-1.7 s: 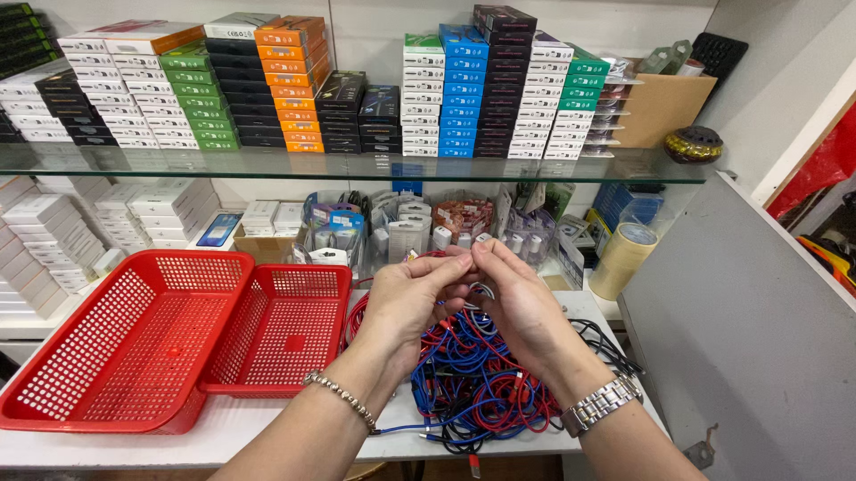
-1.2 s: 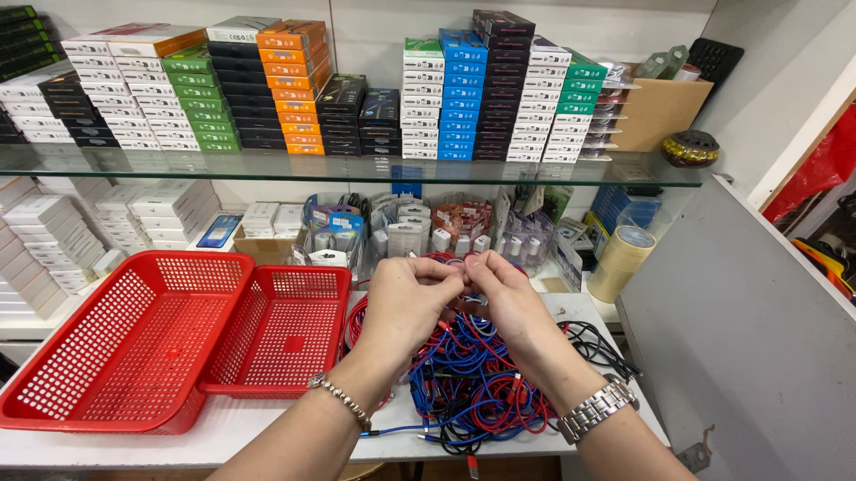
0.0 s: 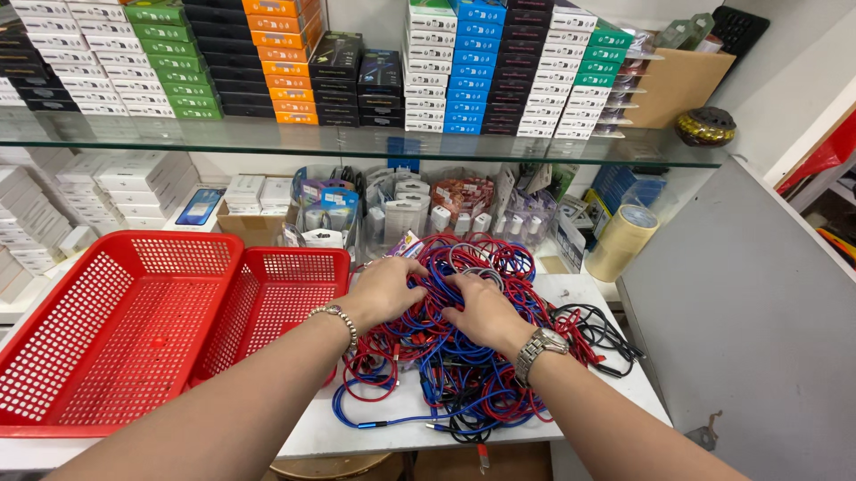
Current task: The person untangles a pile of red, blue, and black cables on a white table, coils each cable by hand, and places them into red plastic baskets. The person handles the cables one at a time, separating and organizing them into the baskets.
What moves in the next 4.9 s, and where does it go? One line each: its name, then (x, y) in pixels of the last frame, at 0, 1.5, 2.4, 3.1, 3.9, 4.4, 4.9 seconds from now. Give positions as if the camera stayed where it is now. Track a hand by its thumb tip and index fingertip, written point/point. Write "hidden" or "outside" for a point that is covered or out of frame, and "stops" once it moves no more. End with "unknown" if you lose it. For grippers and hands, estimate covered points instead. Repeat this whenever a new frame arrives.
red charging cable: hidden hidden hidden (424, 249) (404, 284) (359, 252) (442, 242)
coiled blue cable: hidden hidden (505, 257) (467, 268) (487, 287) hidden hidden
tangled pile of red, blue and black cables: (461, 341) (469, 325) (492, 318) (514, 319) (486, 355) stops
left hand: (422, 294)/(422, 275) (427, 279)/(395, 261) (497, 251)/(483, 263) (421, 260)/(429, 251) (402, 261)/(412, 280) (305, 191)/(319, 196) (426, 220)/(428, 247)
right hand: (442, 312)/(446, 278) (472, 260)/(479, 243) (511, 265)/(510, 261) (473, 288)/(474, 271) (498, 291)/(503, 282) (441, 287)/(443, 294) (461, 224)/(449, 245)

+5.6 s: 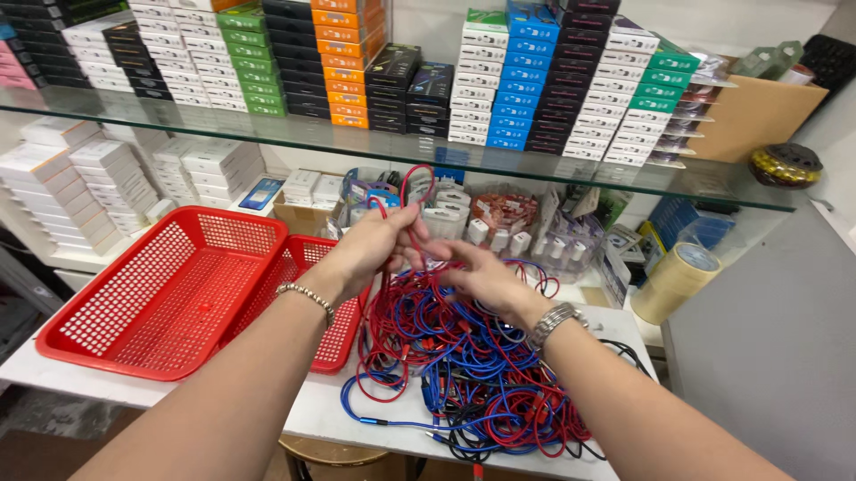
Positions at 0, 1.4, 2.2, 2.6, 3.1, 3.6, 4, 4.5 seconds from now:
red charging cable: (408, 220) (478, 240) (509, 249) (569, 335) (488, 246) (472, 238) (520, 241) (476, 271)
left hand: (414, 205)/(423, 234) (515, 256)/(522, 249) (496, 235)/(500, 238) (456, 235)/(455, 279) (456, 235)/(448, 266) (462, 172)/(480, 172) (479, 259)/(481, 287) (471, 251)/(478, 266)
right hand: (439, 276)/(431, 252) (573, 283)/(552, 294) (560, 410)/(560, 375) (597, 380)/(585, 368) (537, 250)/(518, 266) (467, 310)/(460, 327) (578, 228)/(562, 237) (503, 288)/(482, 308)

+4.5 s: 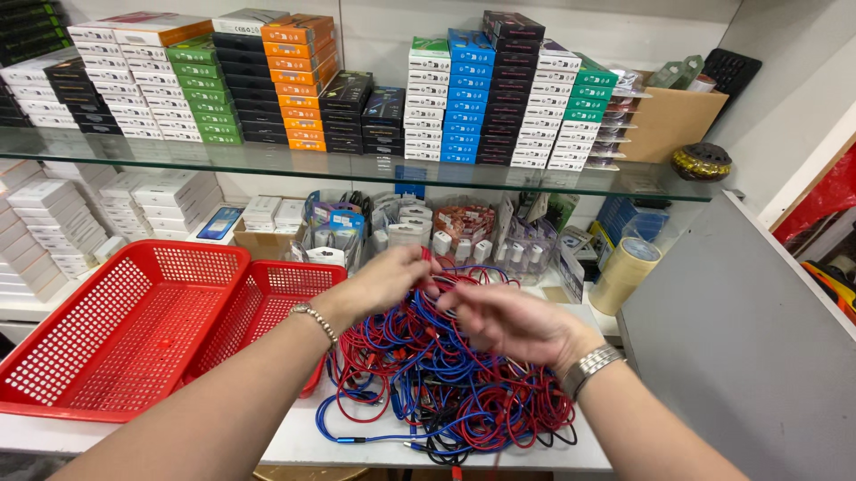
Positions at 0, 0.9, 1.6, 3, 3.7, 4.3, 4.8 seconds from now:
red charging cable: (439, 274) (467, 289) (443, 310) (430, 274) (448, 280) (449, 281) (385, 292)
left hand: (433, 256)/(441, 270) (460, 261)/(463, 279) (461, 290)/(463, 314) (428, 249)/(433, 280) (440, 293)/(421, 242) (437, 282)/(427, 245) (375, 293)/(368, 277)
right hand: (465, 287)/(447, 307) (509, 260)/(504, 262) (519, 257)/(510, 259) (442, 274)/(444, 279) (468, 278)/(474, 270) (461, 275)/(464, 260) (412, 284)/(404, 284)

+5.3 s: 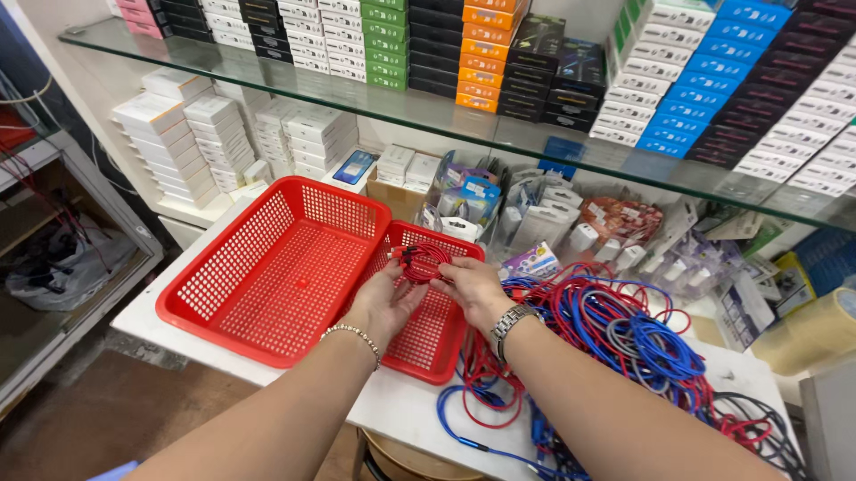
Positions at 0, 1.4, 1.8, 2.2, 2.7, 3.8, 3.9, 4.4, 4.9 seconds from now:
grey braided cable: (629, 347) (629, 347) (629, 347) (629, 347) (629, 347) (639, 303) (643, 302) (610, 320) (607, 312)
coiled blue cable: (665, 349) (665, 349) (666, 339) (668, 328) (700, 314) hidden hidden hidden hidden
left hand: (398, 268)/(403, 259) (473, 251)/(484, 250) (597, 278)/(600, 285) (582, 304)/(563, 300) (553, 288)/(547, 287) (610, 286)/(607, 273) (601, 290)/(603, 277) (595, 287)/(592, 290) (535, 266)/(532, 261)
right hand: (443, 265)/(444, 259) (480, 254)/(474, 258) (638, 294)/(634, 297) (673, 364)/(675, 357) (713, 339)/(725, 324) (692, 301)/(678, 309) (713, 283)/(698, 295) (672, 289)/(651, 275) (652, 287)/(633, 297)

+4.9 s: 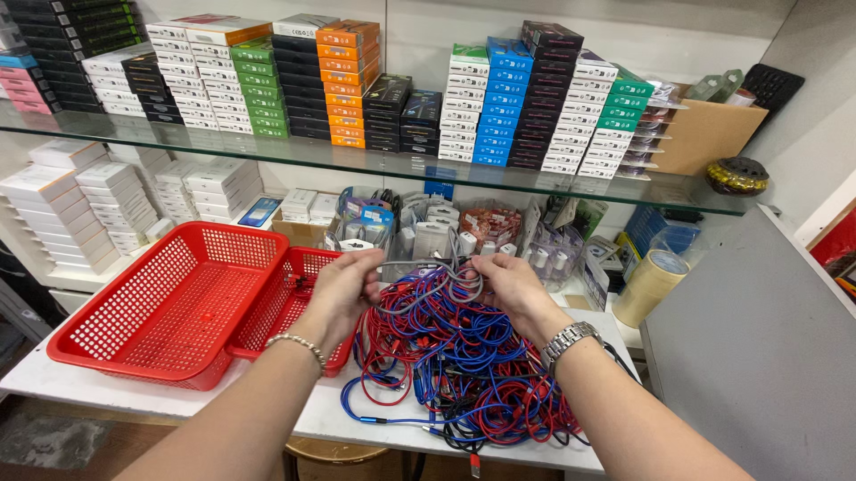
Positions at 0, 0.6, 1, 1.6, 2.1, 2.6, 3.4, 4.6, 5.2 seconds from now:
grey braided cable: (435, 278) (448, 264) (455, 271) (444, 289) (415, 252) (445, 247) (439, 270) (460, 298) (456, 305)
left hand: (383, 255)/(385, 254) (412, 275)/(418, 277) (434, 262)/(438, 268) (449, 272)/(457, 288) (402, 248)/(411, 253) (432, 240)/(446, 248) (384, 246)/(406, 253) (440, 240)/(447, 235) (453, 245)/(458, 243)
right hand: (471, 258)/(463, 268) (525, 242)/(513, 245) (515, 262)/(510, 271) (459, 276)/(459, 289) (511, 234)/(494, 240) (455, 270)/(455, 273) (569, 260)/(560, 258) (470, 295)/(457, 292) (474, 273)/(454, 282)

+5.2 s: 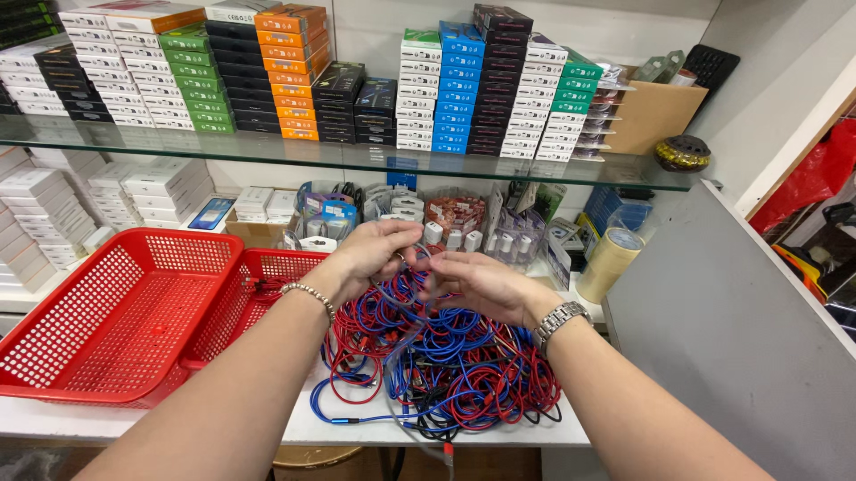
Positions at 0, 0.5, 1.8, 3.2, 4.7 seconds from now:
grey braided cable: (421, 294) (462, 273) (464, 256) (419, 254) (423, 248)
left hand: (415, 234)/(421, 231) (431, 234)/(439, 260) (443, 249)/(451, 266) (410, 251)/(424, 268) (417, 228)/(442, 242)
right hand: (437, 260)/(418, 270) (464, 215)/(452, 220) (492, 253)/(488, 259) (453, 241)/(458, 246) (453, 204)/(455, 207)

